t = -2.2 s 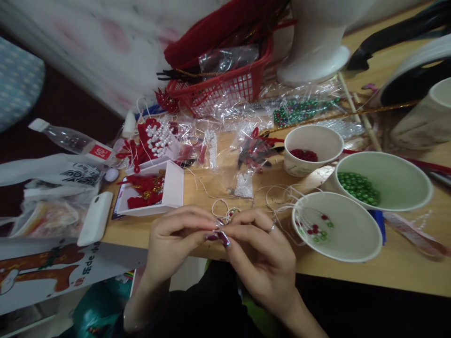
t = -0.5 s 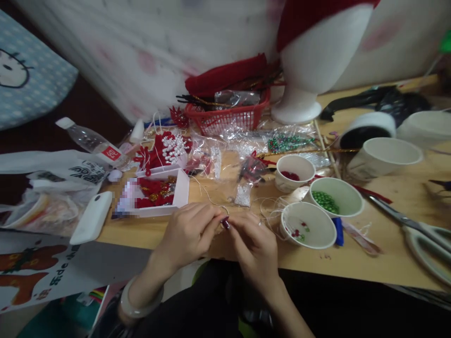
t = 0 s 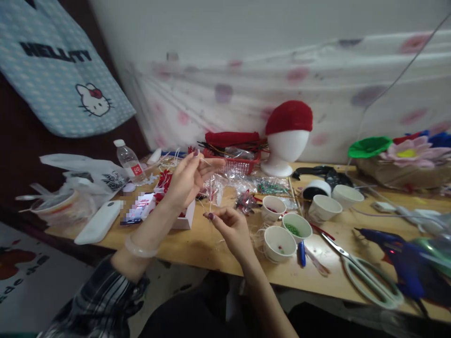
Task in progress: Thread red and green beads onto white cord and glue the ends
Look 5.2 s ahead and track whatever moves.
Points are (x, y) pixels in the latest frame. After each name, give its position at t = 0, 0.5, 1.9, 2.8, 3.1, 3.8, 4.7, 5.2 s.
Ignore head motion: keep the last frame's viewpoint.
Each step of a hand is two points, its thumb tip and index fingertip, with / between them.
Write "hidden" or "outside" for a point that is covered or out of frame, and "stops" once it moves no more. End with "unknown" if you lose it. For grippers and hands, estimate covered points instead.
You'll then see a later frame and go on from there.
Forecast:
white cord: (210, 199) (210, 183) (223, 184) (228, 206) (221, 203) (228, 222) stops
left hand: (200, 150)/(202, 160) (189, 125)/(193, 138) (211, 136)/(214, 143) (220, 204)/(217, 217) (211, 186)/(205, 201) (223, 223)/(226, 230) (220, 218)/(221, 227) (220, 221)/(222, 228)
right hand: (210, 214)/(211, 220) (230, 217)/(234, 219) (218, 220)/(226, 207) (235, 202)/(232, 216) (234, 210)/(230, 224) (231, 222)/(227, 234) (233, 225)/(229, 235) (233, 226)/(230, 235)

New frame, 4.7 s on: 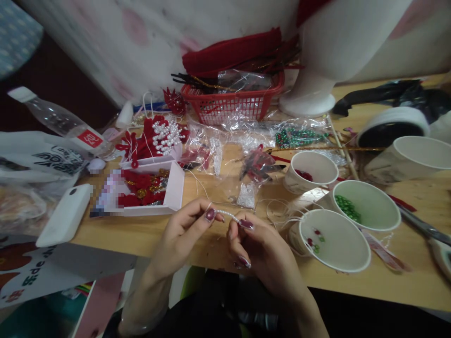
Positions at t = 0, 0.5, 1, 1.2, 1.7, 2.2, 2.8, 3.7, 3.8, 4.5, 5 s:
white cord: (226, 214) (227, 215) (227, 217) (228, 219) (228, 220) (228, 222) (228, 225) (230, 229) (231, 230) (231, 236) (230, 236)
left hand: (214, 209)/(219, 220) (215, 213)/(220, 223) (213, 217)/(221, 226) (214, 219)/(221, 229) (216, 219)/(222, 230) (214, 222)/(220, 232) (216, 225)/(220, 236) (221, 229)/(221, 244) (222, 229)/(222, 245) (226, 236)/(227, 253) (229, 236)/(229, 253)
right hand: (239, 219)/(232, 238) (240, 220)/(233, 239) (240, 221)/(234, 243) (240, 221)/(234, 243) (240, 220)/(234, 244) (239, 223)/(233, 248) (238, 223)/(232, 252) (236, 227)/(237, 254) (237, 226)/(237, 255) (236, 230)/(239, 257) (229, 232)/(241, 255)

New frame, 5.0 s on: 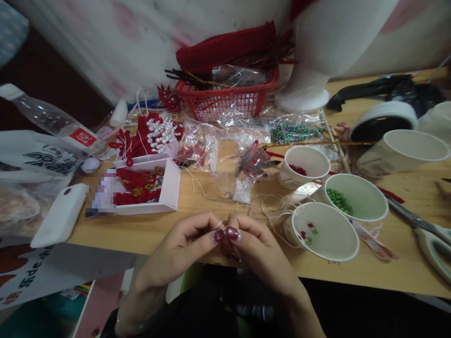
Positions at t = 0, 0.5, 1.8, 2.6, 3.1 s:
white cord: (225, 230) (289, 244) (278, 231) (252, 228) (251, 230)
left hand: (224, 230)/(224, 247) (257, 217)/(268, 247) (241, 217)/(243, 228) (232, 212)/(230, 230) (232, 215)/(231, 230)
right hand: (224, 226)/(237, 248) (340, 272)/(369, 331) (354, 268)/(348, 266) (410, 255)/(351, 234) (400, 247)/(336, 244)

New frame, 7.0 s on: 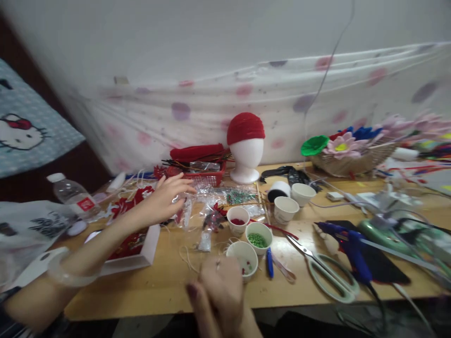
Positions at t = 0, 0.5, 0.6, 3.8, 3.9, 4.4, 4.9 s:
white cord: (187, 253) (183, 262) (181, 263) (184, 253) (183, 253) (169, 260) (171, 258)
spool of white cord: (279, 192) (276, 191) (276, 193) (359, 142) (339, 144) (273, 159) (257, 145)
left hand: (179, 198)/(194, 194) (183, 229)/(193, 233) (178, 234)/(188, 237) (117, 180)/(111, 187) unknown

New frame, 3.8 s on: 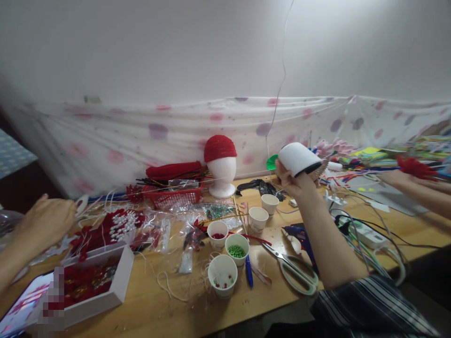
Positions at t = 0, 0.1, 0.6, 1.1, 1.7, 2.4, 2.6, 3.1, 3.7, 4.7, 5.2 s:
white cord: (163, 280) (162, 280) (149, 286) (150, 285) (157, 282) (158, 284) (157, 286) (156, 286) (155, 285) (153, 291) (157, 291)
spool of white cord: (300, 161) (288, 162) (247, 175) (236, 163) (242, 201) stops
large scissors with pale handles: (292, 268) (292, 268) (292, 268) (292, 268) (292, 268) (284, 261) (310, 277) (244, 214) (251, 213) (272, 268) (272, 268)
right hand: (283, 158)/(277, 156) (281, 158)/(273, 157) (235, 166)/(225, 165) (227, 167)/(229, 158) (237, 200)/(238, 193) (283, 275)/(284, 262) (305, 288)/(310, 280) (239, 200)/(239, 230) (237, 213)/(234, 214) (196, 195)/(178, 211) (207, 188)/(201, 190)

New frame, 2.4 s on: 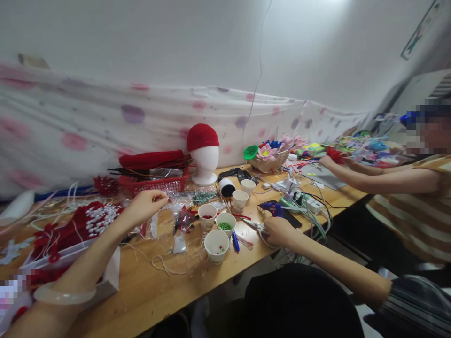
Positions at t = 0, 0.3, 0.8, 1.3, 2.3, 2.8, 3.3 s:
white cord: (162, 262) (161, 263) (160, 264) (159, 263) (167, 262) (166, 264) (172, 265)
large scissors with pale handles: (261, 230) (281, 235) (234, 194) (237, 195) (253, 236) stops
left hand: (170, 200)/(168, 207) (171, 194)/(170, 199) (179, 173)/(178, 179) (174, 172)/(173, 177) (184, 187)/(181, 193) (144, 233)/(144, 240) (131, 258)/(133, 256)
right hand: (261, 239)/(261, 230) (279, 241)/(282, 235) (229, 183)/(231, 207) (226, 195)/(222, 197) (194, 179)/(178, 194) (202, 173)/(195, 175) (195, 185)/(196, 193)

